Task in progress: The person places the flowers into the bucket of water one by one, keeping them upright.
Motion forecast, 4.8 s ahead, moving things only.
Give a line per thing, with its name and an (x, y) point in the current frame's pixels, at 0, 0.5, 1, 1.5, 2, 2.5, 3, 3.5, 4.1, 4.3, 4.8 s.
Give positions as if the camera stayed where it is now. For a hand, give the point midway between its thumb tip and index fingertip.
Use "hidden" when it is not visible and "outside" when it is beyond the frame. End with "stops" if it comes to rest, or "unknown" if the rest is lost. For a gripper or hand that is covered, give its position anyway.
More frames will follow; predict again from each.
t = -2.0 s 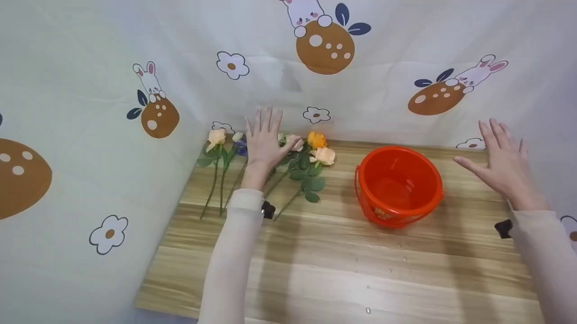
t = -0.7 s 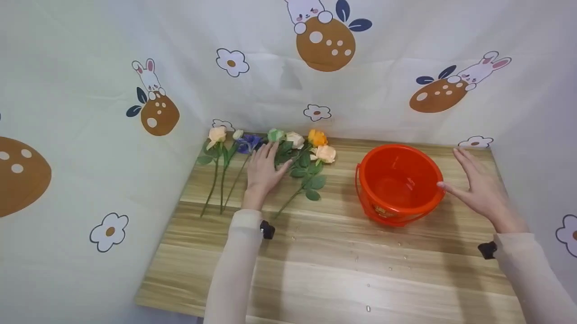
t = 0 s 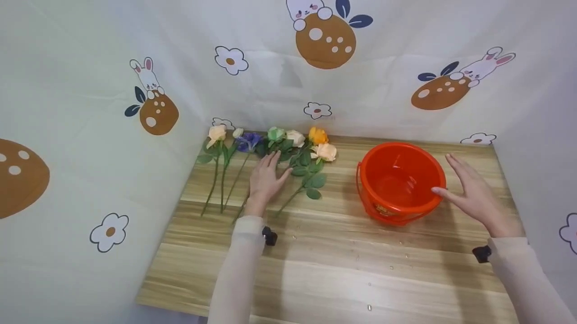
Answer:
left hand: (282, 163) (282, 168) (283, 171) (286, 175) (290, 181) (293, 186) (293, 188) (291, 190) (292, 191) (292, 190) (296, 193)

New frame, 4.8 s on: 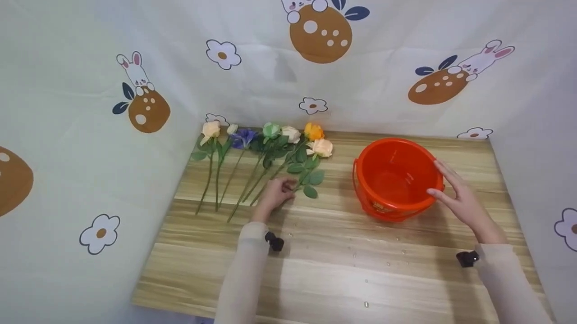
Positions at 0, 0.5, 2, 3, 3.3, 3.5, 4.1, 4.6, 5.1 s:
peach rose with leafy stem: (309, 167) (310, 167) (314, 166) (318, 157) (320, 154) (322, 151) (329, 140) (340, 130) (355, 123)
left hand: (292, 190) (293, 192) (298, 194) (301, 188) (303, 186) (304, 185) (310, 176) (318, 166) (333, 156)

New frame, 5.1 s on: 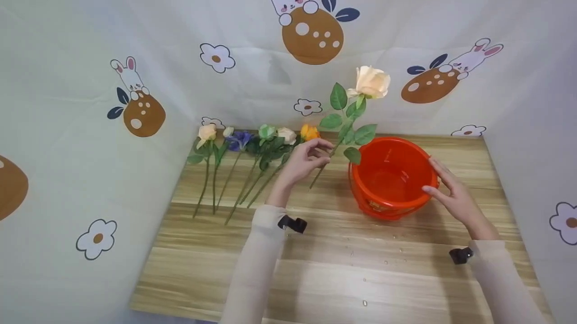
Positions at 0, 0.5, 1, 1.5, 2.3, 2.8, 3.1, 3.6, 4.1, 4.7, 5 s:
peach rose with leafy stem: (349, 122) (364, 117) (385, 115) (402, 123) (409, 138) (416, 142) (413, 145) (409, 148) (409, 152) (405, 154) (404, 154)
left hand: (328, 156) (345, 146) (365, 142) (380, 150) (388, 163) (394, 168) (391, 170) (388, 174) (391, 184) (393, 177) (394, 172)

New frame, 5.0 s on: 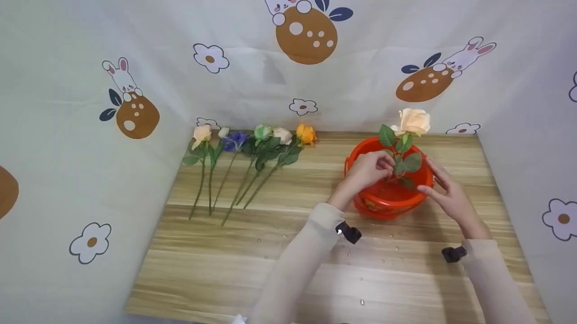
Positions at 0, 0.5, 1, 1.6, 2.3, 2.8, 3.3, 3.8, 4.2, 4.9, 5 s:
left hand: (390, 171) (384, 166) (365, 163) (341, 162) (309, 161) (287, 161) (272, 164) (268, 170) (267, 171) (270, 175) (271, 176)

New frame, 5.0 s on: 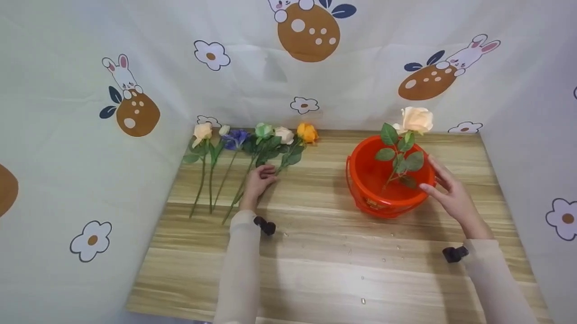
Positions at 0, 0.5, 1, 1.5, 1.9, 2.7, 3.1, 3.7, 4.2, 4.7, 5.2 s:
orange rose with leafy stem: (291, 155) (291, 156) (292, 158) (295, 159) (298, 157) (300, 150) (301, 149) (302, 144) (303, 141) (303, 132) (306, 122)
left hand: (272, 174) (273, 175) (275, 176) (279, 178) (282, 176) (284, 173) (285, 172) (284, 169) (286, 168) (288, 163) (292, 156)

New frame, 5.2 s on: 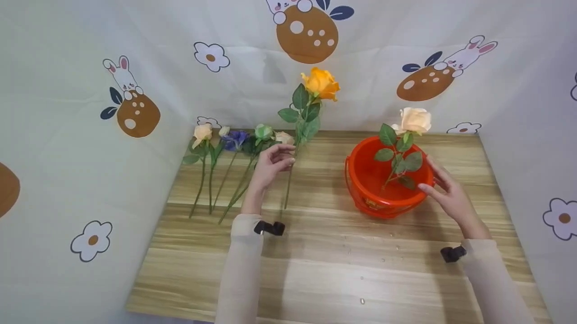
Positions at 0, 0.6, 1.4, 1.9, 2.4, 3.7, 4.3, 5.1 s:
orange rose with leafy stem: (304, 122) (308, 107) (330, 99) (345, 92) (355, 90) (379, 109) (392, 124) (392, 136)
left hand: (291, 156) (299, 145) (318, 134) (333, 129) (345, 127) (370, 141) (378, 154) (376, 162)

